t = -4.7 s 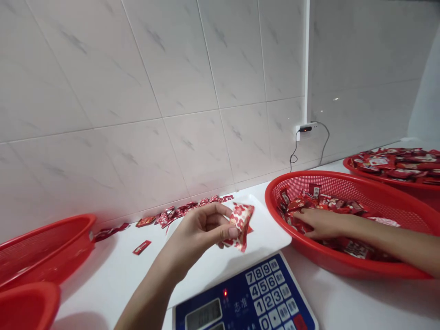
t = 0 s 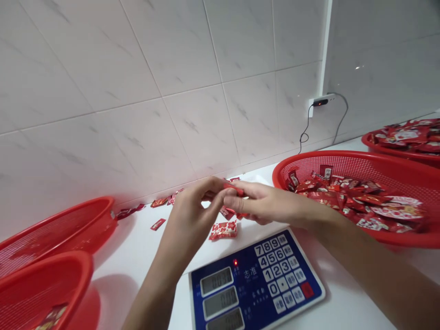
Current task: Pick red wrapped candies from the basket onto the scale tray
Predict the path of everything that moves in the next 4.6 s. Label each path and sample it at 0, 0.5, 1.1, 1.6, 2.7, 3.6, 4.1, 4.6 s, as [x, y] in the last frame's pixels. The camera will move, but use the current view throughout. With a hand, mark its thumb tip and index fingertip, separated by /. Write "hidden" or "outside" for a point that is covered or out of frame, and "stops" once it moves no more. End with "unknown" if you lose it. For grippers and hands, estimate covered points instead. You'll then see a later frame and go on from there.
small red candy: [232, 188] [225, 186] [209, 217] stops
orange-red candy with gold lettering: hidden hidden [232, 192] [225, 181] [228, 182] [204, 176] [239, 208] [248, 216]
left hand: [235, 189]/[235, 196] [223, 177]/[217, 198] [227, 191]/[226, 197] [229, 182]/[226, 187] [235, 188]/[230, 199] [214, 192]/[208, 199] [233, 198]/[230, 212] [228, 184]/[228, 187]
right hand: [216, 202]/[219, 205] [222, 198]/[224, 211] [233, 198]/[222, 179] [228, 183]/[239, 204] [228, 177]/[241, 194] [324, 217]/[299, 186] [314, 204]/[300, 193] [280, 158]/[281, 155]

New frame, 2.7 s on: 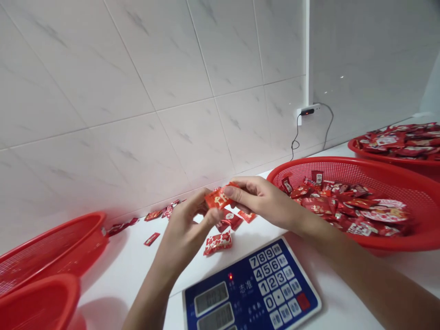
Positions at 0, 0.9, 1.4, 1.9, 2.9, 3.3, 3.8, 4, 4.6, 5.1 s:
orange-red candy with gold lettering: [218, 198] [195, 192] [233, 219] [242, 227] stops
dark red candy with white label: hidden hidden hidden hidden hidden [200, 206] [213, 229] stops
dark red candy packet: hidden hidden hidden [273, 159] [227, 176] [225, 180] [219, 190] [216, 195] [205, 186] [214, 214]
red candy with flower pattern: hidden hidden hidden hidden [247, 188] [245, 193] [243, 200] [238, 206] [242, 190] [224, 185]
left hand: [226, 202]/[222, 213] [205, 207]/[200, 214] [226, 210]/[225, 224] [219, 198]/[221, 200] [211, 190]/[221, 187] [214, 202]/[209, 194] [222, 202]/[218, 193] [232, 205]/[224, 195] [205, 192]/[208, 190] [210, 190]/[217, 199]
right hand: [218, 192]/[232, 208] [318, 225]/[293, 193] [307, 211]/[295, 200] [271, 168]/[271, 165] [225, 172]/[227, 174] [221, 179]/[224, 181] [213, 192]/[221, 191] [209, 196]/[219, 197] [223, 181]/[226, 190] [216, 197]/[223, 197]

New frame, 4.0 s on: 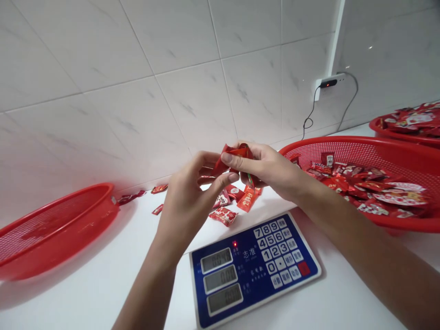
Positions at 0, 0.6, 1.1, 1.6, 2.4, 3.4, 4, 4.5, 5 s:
dark red candy packet: [223, 160] [211, 152] [220, 183] hidden hidden hidden hidden hidden hidden
red candy with flower pattern: [247, 174] [250, 161] [232, 153] [224, 144] [217, 152] [221, 153] [223, 165] [227, 172] [227, 186]
red and gold candy: hidden hidden [254, 158] [248, 160] [249, 161] [260, 152] [257, 157] [263, 150] [260, 148]
left hand: [241, 174]/[231, 164] [211, 160]/[214, 159] [216, 157]/[223, 170] [226, 158]/[230, 168] [226, 160]/[235, 164] [226, 161]/[233, 169] [236, 170]/[233, 174] [233, 171]/[231, 181] [222, 171]/[217, 186]
right hand: [216, 160]/[226, 165] [230, 151]/[233, 161] [222, 165]/[230, 166] [221, 171]/[224, 175] [221, 175]/[210, 167] [231, 168]/[239, 164] [233, 167]/[231, 169] [238, 156]/[240, 158] [236, 152]/[241, 162]

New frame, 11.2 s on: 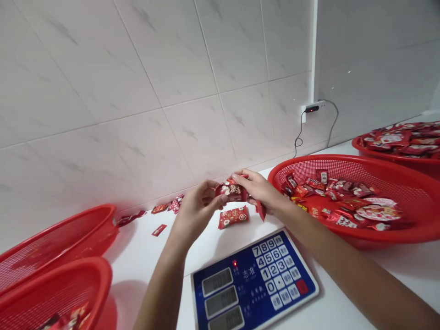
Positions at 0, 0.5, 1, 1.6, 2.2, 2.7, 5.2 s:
dark red candy with white lettering: [232, 191] [221, 209] stops
orange-red candy with gold lettering: [243, 177] [232, 188] [227, 195] [227, 240] stops
red candy with round white logo: [261, 209] [266, 217] [264, 226] [268, 218] [264, 222] [225, 195] [210, 234]
left hand: [227, 194]/[220, 192] [217, 198]/[212, 193] [235, 202]/[225, 188] [218, 206]/[215, 201] [269, 227]/[252, 190] [244, 201]/[226, 213] [202, 193]/[199, 200]
right hand: [228, 175]/[230, 179] [222, 183]/[222, 186] [221, 187]/[219, 192] [229, 172]/[224, 174] [261, 145]/[244, 159] [218, 197]/[230, 215] [317, 219]/[294, 215]

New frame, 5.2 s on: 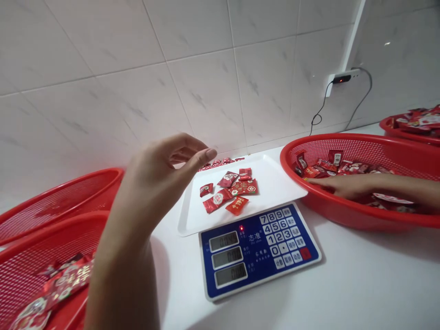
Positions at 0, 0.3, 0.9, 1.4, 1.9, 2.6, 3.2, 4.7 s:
orange-red candy with gold lettering: hidden hidden [239, 158] [232, 162] [241, 187] stops
small dark red candy: hidden hidden hidden [212, 165] [214, 137] [219, 150] [218, 147] [227, 144]
bunch of red and gold candies: hidden [321, 147] [252, 142] [264, 142] [268, 132] [265, 134] [250, 162] [245, 178]
left hand: [216, 151]/[211, 160] [227, 146]/[223, 158] [243, 165]/[237, 164] [223, 163]/[223, 165] [222, 140]/[209, 115] [224, 156]/[221, 139] [221, 153]/[221, 139] [227, 153]/[228, 134]
right hand: [328, 197]/[302, 192] [308, 155]/[315, 151] [235, 144]/[241, 151] [251, 136]/[253, 145] [251, 117]/[250, 130] [250, 121]/[249, 134] [234, 153]/[231, 154] [237, 129]/[229, 142]

